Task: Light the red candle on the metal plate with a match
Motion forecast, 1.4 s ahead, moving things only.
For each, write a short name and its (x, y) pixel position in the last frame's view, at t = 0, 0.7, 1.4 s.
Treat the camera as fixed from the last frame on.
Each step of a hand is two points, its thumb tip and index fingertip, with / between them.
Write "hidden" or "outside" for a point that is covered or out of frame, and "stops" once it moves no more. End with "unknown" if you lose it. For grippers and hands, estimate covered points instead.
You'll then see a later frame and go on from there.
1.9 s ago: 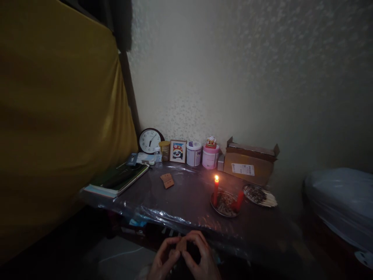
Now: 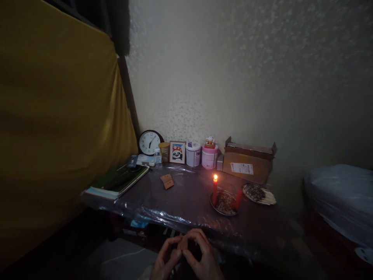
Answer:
small brown matchbox: (183, 244) (184, 244) (198, 231)
left hand: (180, 249)/(182, 240) (181, 250)/(183, 241) (198, 237)/(198, 226)
right hand: (188, 250)/(186, 242) (189, 250)/(187, 242) (202, 240)/(202, 225)

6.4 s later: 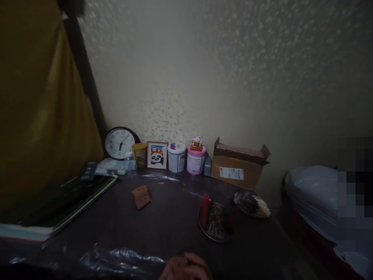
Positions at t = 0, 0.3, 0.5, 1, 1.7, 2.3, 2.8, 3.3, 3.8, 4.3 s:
small brown matchbox: hidden (179, 278) (177, 278) outside outside outside outside outside outside outside

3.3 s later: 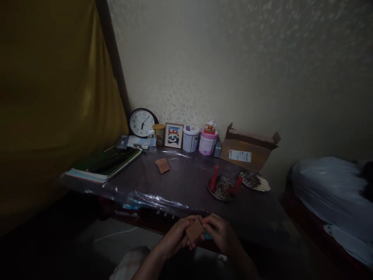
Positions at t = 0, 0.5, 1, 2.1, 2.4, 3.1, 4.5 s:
small brown matchbox: (194, 230) (195, 232) (195, 233) (193, 228) (193, 226) (192, 222) (191, 222)
left hand: (193, 220)/(203, 218) (195, 222)/(204, 221) (195, 221)/(203, 221) (195, 221)/(198, 212) (193, 219)/(197, 207) (192, 214)/(197, 206) (193, 210)/(193, 210)
right hand: (204, 223)/(201, 228) (205, 225)/(202, 231) (205, 228)/(204, 233) (213, 222)/(213, 222) (213, 216)/(214, 219) (207, 217)/(210, 221) (191, 233)/(189, 238)

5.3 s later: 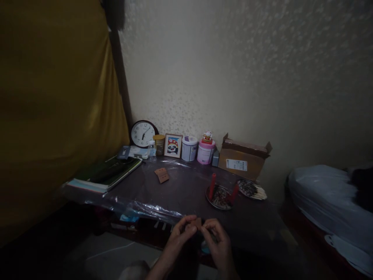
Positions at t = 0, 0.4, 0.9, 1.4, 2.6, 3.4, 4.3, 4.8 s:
small brown matchbox: (194, 225) (195, 225) (190, 249) hidden (189, 235) stops
wooden match: (200, 228) (203, 224) (208, 222) (211, 223) (199, 232) stops
left hand: (195, 226)/(196, 218) (195, 228)/(196, 219) (188, 246)/(191, 241) unknown
right hand: (203, 228)/(205, 231) (207, 224)/(208, 227) (218, 221)/(215, 221) (222, 224)/(220, 221) (206, 240)/(201, 236) (207, 240)/(202, 237) (206, 240)/(202, 238) (206, 238)/(202, 235)

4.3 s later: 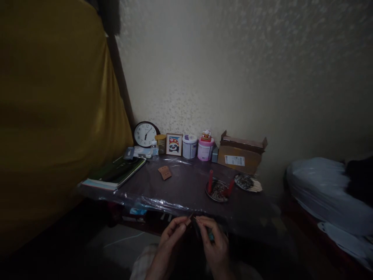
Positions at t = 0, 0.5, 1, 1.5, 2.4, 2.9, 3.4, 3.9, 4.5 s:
small brown matchbox: (188, 222) (188, 221) (188, 222) (189, 221) (186, 219) (171, 224) (168, 227) stops
wooden match: (195, 219) (195, 219) (208, 211) (196, 218) (209, 207) (215, 204) (217, 199) (216, 197) (215, 191)
left hand: (183, 225)/(187, 220) (183, 222)/(187, 218) (184, 223)/(188, 218) (186, 223)/(189, 217) (183, 224)/(185, 217) (167, 228)/(169, 220) (161, 229)/(165, 222) stops
right hand: (202, 226)/(198, 224) (202, 224)/(198, 222) (211, 213)/(208, 212) (204, 223)/(200, 223) (215, 211)/(213, 210) (222, 210)/(220, 210) (224, 202)/(221, 203) (223, 199)/(221, 200) (221, 195)/(220, 194)

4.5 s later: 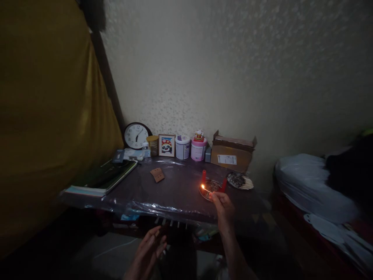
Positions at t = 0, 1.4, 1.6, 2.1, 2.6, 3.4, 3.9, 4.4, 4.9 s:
wooden match: (207, 191) (211, 178) (212, 175) (213, 172) (213, 171) (210, 171) stops
right hand: (213, 194)/(213, 194) (217, 179)/(216, 181) (218, 176)/(217, 179) (219, 174)/(218, 176) (218, 172)/(217, 175) (215, 172)/(215, 175) stops

